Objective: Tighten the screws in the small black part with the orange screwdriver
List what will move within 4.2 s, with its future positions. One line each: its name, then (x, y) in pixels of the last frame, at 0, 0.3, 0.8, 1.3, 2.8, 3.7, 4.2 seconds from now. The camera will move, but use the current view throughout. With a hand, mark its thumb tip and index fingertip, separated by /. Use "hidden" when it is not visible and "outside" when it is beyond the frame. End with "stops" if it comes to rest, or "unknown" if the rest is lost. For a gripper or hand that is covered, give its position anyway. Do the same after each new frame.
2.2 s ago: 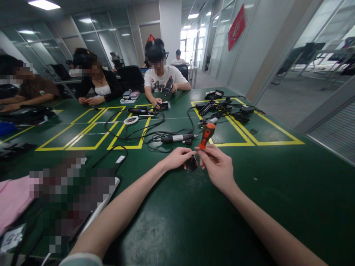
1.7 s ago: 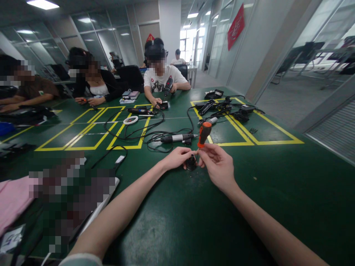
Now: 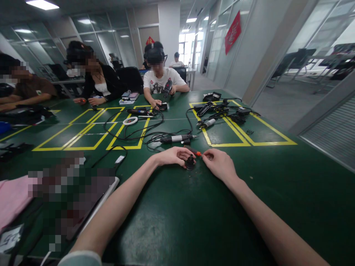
orange and black screwdriver: (199, 154) (198, 155) (197, 152) (196, 151) (187, 149) stops
small black part: (190, 161) (190, 158) (179, 150) (179, 160) (185, 157) (190, 157) (224, 147)
left hand: (186, 168)/(195, 159) (190, 168)/(195, 159) (183, 155)/(179, 157) (182, 160)/(176, 165) (182, 163)/(182, 157) (171, 141)/(171, 140) (173, 141)/(173, 140)
right hand: (203, 155)/(202, 158) (201, 154)/(199, 156) (200, 153)/(199, 155) (199, 153)/(198, 156) (185, 160)/(186, 157) (183, 163)/(181, 157) (217, 149)/(217, 148)

